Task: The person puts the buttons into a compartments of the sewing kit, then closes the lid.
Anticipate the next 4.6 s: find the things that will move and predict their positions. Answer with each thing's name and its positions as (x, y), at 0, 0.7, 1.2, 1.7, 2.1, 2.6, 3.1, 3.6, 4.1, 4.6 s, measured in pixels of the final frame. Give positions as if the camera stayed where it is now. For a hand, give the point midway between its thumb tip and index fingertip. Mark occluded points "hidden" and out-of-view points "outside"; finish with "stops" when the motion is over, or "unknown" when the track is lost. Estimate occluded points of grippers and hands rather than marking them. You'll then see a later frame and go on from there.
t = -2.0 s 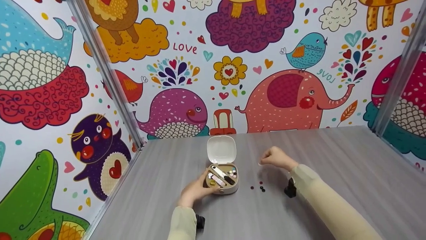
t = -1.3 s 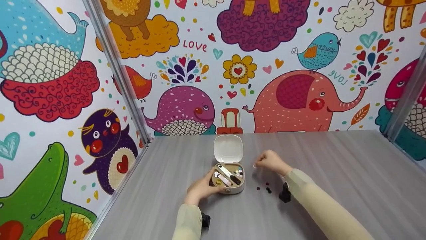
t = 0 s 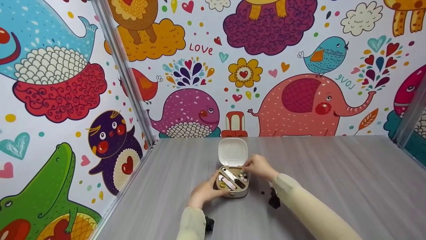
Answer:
right hand: (243, 173) (241, 174) (241, 175) (240, 174) (248, 172) (267, 179) (271, 190) (271, 192) (273, 192) (274, 193)

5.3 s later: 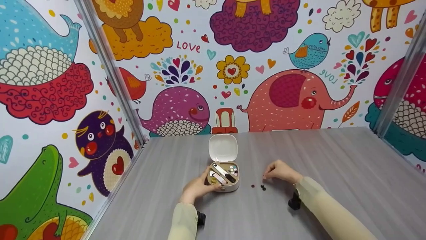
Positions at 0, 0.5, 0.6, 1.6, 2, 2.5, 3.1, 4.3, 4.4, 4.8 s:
dark red button: (264, 179) (263, 169) (263, 168) (250, 164) (244, 164) (237, 164) (231, 167) hidden hidden hidden
right hand: (264, 181) (264, 172) (264, 171) (250, 166) (244, 167) (238, 167) (232, 168) (228, 170) (228, 170) (240, 168)

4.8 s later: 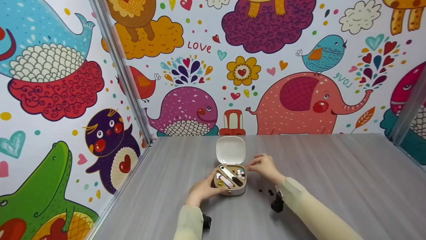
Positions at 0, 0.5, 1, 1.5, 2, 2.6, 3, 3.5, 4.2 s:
black button: (270, 191) (270, 191) (270, 191) (270, 191) (270, 191) (270, 192) (268, 188) (263, 179) (262, 174)
right hand: (248, 171) (264, 185) (270, 193) (271, 195) (271, 195) (270, 192) (267, 189) (264, 181) (262, 177)

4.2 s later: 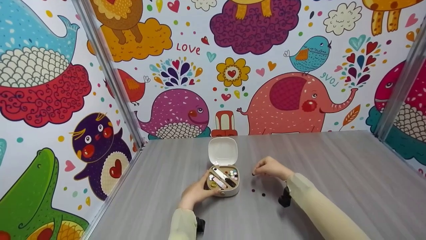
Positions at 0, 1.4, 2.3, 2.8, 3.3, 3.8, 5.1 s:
black button: (254, 174) (234, 167) (230, 169) hidden hidden hidden hidden
right hand: (254, 177) (235, 170) (231, 174) (230, 174) (231, 172) (246, 177) (255, 195)

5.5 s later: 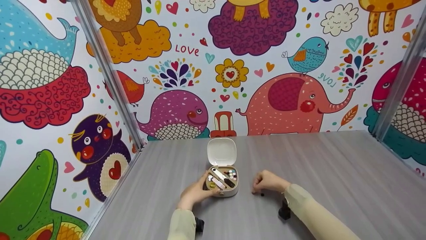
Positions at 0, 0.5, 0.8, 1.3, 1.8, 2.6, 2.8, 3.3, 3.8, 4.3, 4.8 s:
dark red button: (253, 192) (254, 189) (253, 186) (247, 175) (240, 168) (229, 168) (227, 169) hidden hidden hidden hidden
right hand: (255, 194) (254, 192) (253, 190) (247, 178) (240, 170) (229, 172) (228, 173) (226, 174) (231, 171) (250, 180) (259, 196)

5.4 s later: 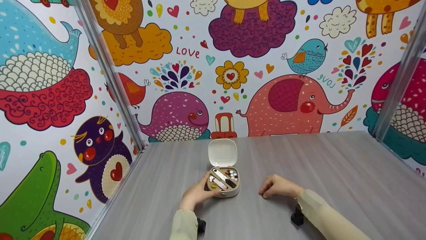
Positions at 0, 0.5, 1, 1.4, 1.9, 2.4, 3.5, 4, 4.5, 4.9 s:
black button: (263, 197) (263, 197) (264, 197) (265, 193) (263, 189) (258, 179) (248, 175) (240, 171) (234, 168) (231, 169)
right hand: (261, 198) (263, 198) (264, 199) (265, 196) (263, 190) (258, 182) (249, 178) (241, 175) (238, 173) (234, 172)

